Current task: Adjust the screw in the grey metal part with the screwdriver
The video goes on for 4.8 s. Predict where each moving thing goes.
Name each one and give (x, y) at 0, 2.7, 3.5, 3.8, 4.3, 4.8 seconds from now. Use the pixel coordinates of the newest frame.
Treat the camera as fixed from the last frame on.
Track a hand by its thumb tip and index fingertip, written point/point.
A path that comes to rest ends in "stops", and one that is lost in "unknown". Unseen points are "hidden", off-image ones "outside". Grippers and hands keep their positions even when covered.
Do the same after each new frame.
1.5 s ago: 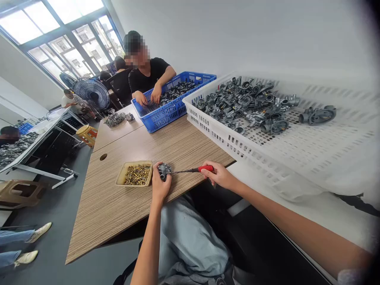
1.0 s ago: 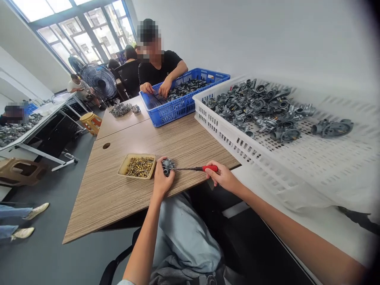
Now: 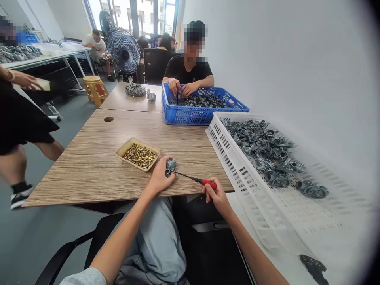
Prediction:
grey metal carburetor body: (170, 166) (173, 165) (173, 165) (175, 163) (179, 168) (174, 173)
red-handled screwdriver: (198, 180) (198, 179) (199, 179) (199, 178) (202, 177) (205, 177)
right hand: (206, 183)/(207, 184) (209, 181)/(210, 183) (209, 182)/(210, 183) (210, 181)/(211, 183) (212, 177)/(211, 181) (214, 174)/(211, 179)

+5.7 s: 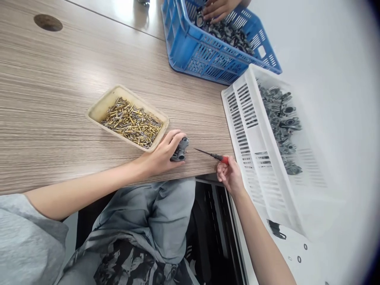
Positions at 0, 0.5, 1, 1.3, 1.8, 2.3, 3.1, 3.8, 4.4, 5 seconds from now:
red-handled screwdriver: (215, 156) (217, 157) (223, 155) (235, 150) (213, 143) (211, 142) (211, 143) (212, 145) (212, 148) (211, 149)
left hand: (182, 160)/(189, 137) (181, 161)/(188, 139) (179, 161)/(187, 140) (180, 163)/(187, 138) (175, 154)/(182, 127) (177, 155)/(182, 127) (184, 161)/(181, 133) (183, 160)/(184, 136) (184, 159)/(185, 134) (181, 158)/(185, 135)
right hand: (231, 156)/(222, 159) (231, 156)/(222, 160) (234, 154)/(225, 159) (243, 146)/(233, 152) (224, 134)/(217, 136) (221, 135)/(218, 136) (221, 135)/(217, 136) (222, 135)/(218, 138) (224, 145)/(221, 144) (223, 146)/(221, 144)

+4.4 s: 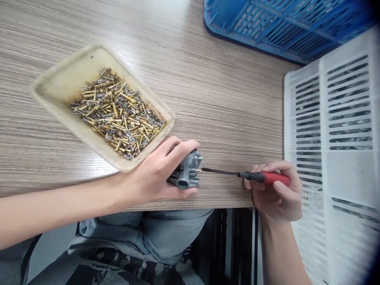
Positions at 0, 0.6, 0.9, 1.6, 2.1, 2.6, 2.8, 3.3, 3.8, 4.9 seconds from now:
red-handled screwdriver: (247, 175) (244, 175) (244, 176) (241, 174) (243, 173) (240, 172) stops
right hand: (274, 179)/(268, 172) (272, 180)/(267, 173) (269, 180)/(267, 173) (265, 178)/(261, 170) (267, 180)/(253, 169) (262, 178)/(253, 168) (258, 177)/(254, 168) (258, 177)/(253, 169) (262, 177)/(253, 168) (265, 178)/(256, 169)

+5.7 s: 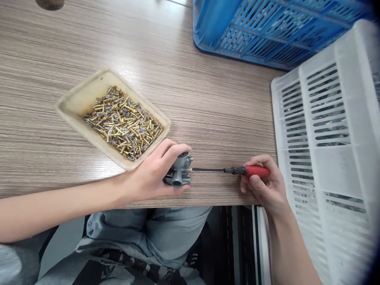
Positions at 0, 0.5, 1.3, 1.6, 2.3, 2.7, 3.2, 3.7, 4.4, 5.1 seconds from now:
right hand: (249, 174)/(249, 166) (249, 173)/(248, 166) (254, 171)/(246, 167) (251, 172)/(246, 168) (249, 172)/(246, 166) (247, 172)/(246, 165) (246, 172)/(245, 163) (247, 171)/(245, 162) (255, 169)/(245, 165) (256, 169)/(245, 166)

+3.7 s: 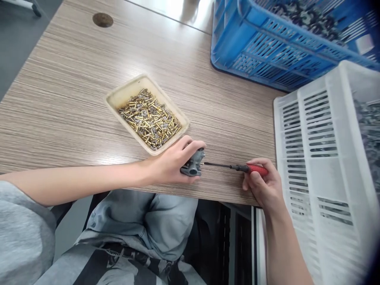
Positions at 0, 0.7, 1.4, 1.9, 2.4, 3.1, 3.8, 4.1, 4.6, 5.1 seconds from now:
right hand: (252, 171)/(250, 164) (258, 170)/(250, 167) (260, 169)/(250, 167) (261, 170)/(249, 168) (267, 168)/(248, 169) (259, 170)/(248, 169) (256, 171)/(247, 169) stops

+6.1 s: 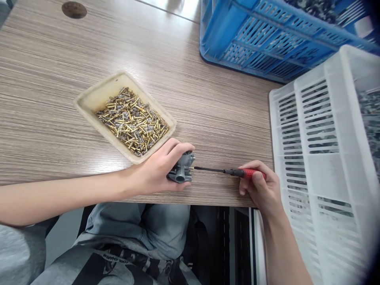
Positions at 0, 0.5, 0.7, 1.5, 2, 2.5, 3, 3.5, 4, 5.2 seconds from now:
red-handled screwdriver: (232, 172) (232, 172) (232, 173) (233, 173) (237, 199) (237, 215) (230, 212) (232, 216) (223, 220) (219, 215)
right hand: (253, 171)/(240, 170) (255, 171)/(244, 174) (252, 173)/(243, 170) (252, 177)/(247, 176) (261, 213)/(254, 214) (260, 236)/(251, 239) (245, 234)/(249, 230) (243, 241)/(252, 232) (239, 243)/(241, 235) (227, 235)/(229, 229)

